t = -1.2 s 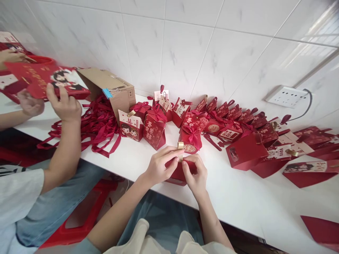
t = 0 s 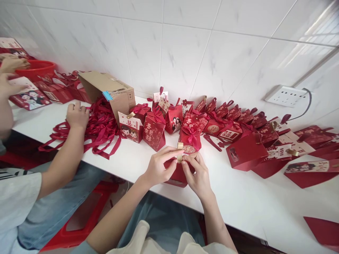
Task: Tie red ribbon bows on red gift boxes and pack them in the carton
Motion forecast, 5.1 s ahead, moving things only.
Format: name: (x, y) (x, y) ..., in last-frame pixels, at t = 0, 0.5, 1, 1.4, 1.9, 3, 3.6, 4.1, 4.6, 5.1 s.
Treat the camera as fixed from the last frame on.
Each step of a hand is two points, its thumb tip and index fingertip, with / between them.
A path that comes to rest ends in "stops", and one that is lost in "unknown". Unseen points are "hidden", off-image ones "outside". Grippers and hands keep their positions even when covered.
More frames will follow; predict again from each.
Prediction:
red gift box with clear window and gold loop handle: (179, 175) (178, 175) (178, 174) (178, 174) (178, 176) (178, 174) (176, 171) (206, 175) (197, 166) (193, 164)
left hand: (176, 159)/(185, 153) (176, 160)/(185, 153) (175, 160)/(186, 153) (176, 160)/(186, 153) (177, 160)/(185, 153) (177, 162)/(187, 154) (162, 181)/(162, 159) (182, 185)/(176, 152) (175, 157)/(178, 156) (174, 158)/(173, 149)
right hand: (185, 161)/(180, 160) (184, 163)/(179, 162) (183, 162)/(180, 163) (182, 160)/(179, 163) (184, 162)/(180, 162) (183, 162)/(181, 164) (187, 174)/(188, 164) (210, 173)/(202, 162) (223, 166)/(211, 172) (218, 168)/(206, 175)

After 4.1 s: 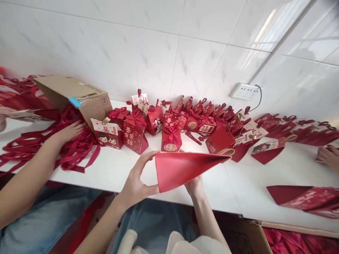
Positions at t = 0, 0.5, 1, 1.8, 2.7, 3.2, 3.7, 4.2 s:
red gift box with clear window and gold loop handle: (185, 169) (176, 163) (173, 161) (181, 166) (181, 169) (182, 169) (177, 173) (175, 170)
left hand: (164, 184)/(155, 153) (154, 158)/(159, 156) (152, 159)/(153, 151) (148, 176)/(157, 156) (154, 192)/(154, 154) (159, 195)/(153, 155) (146, 176)/(147, 148) (151, 183)/(151, 150)
right hand: (189, 168)/(182, 159) (199, 159)/(190, 166) (195, 162)/(186, 170) (192, 180)/(194, 166) (191, 181)/(188, 174) (190, 179)/(183, 179) (194, 184)/(188, 179) (193, 172)/(185, 179)

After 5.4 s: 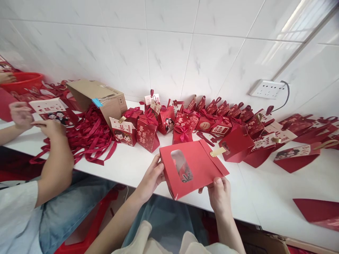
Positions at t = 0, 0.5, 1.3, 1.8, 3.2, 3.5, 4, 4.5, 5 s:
red gift box with clear window and gold loop handle: (192, 167) (187, 162) (193, 176) (189, 164) (183, 199) (184, 201) (182, 199) (184, 201) (183, 203)
left hand: (165, 161)/(169, 153) (165, 152)/(172, 154) (178, 199)/(171, 156) (165, 163)/(166, 149) (177, 162)/(182, 160) (178, 164)/(186, 162) (179, 163)/(185, 162) (179, 165)/(186, 163) (178, 167)/(186, 164)
right hand: (214, 175)/(203, 175) (205, 154)/(199, 166) (205, 170)/(204, 165) (210, 174)/(205, 172) (200, 173)/(202, 159) (194, 173)/(188, 166) (190, 171)/(187, 163) (189, 167)/(185, 167) (188, 167)/(185, 168)

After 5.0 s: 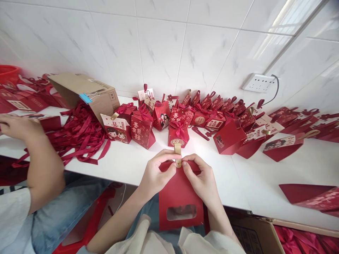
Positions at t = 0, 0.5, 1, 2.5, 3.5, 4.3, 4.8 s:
red gift box with clear window and gold loop handle: (181, 197) (180, 198) (180, 198) (190, 157) (184, 152) (183, 153) (188, 170)
left hand: (175, 162)/(183, 159) (175, 163)/(182, 159) (174, 164)/(181, 159) (170, 167)/(167, 143) (149, 167)/(152, 142) (133, 174)/(136, 144) (128, 201)/(135, 151)
right hand: (185, 162)/(182, 163) (184, 163)/(183, 161) (184, 163)/(182, 161) (202, 169)/(195, 157) (186, 167)/(182, 156) (173, 175)/(173, 166) (176, 174)/(178, 157)

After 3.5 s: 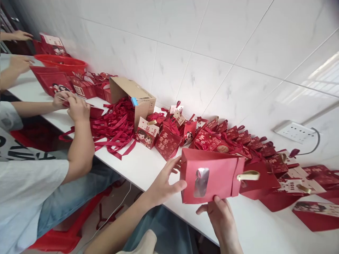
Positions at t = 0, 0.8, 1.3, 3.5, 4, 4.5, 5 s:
red gift box with clear window and gold loop handle: (210, 176) (211, 178) (213, 198) (229, 179) hidden hidden hidden
left hand: (188, 181)/(186, 156) (172, 183)/(174, 154) (170, 210)/(177, 161) (194, 189)/(194, 188) unknown
right hand: (216, 194)/(209, 181) (202, 198)/(201, 188) (203, 198)/(205, 180) unknown

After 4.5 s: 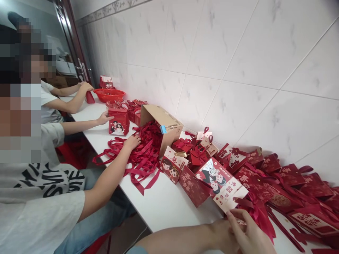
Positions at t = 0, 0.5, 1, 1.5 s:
left hand: outside outside (255, 253)/(268, 247) (140, 127)/(146, 138)

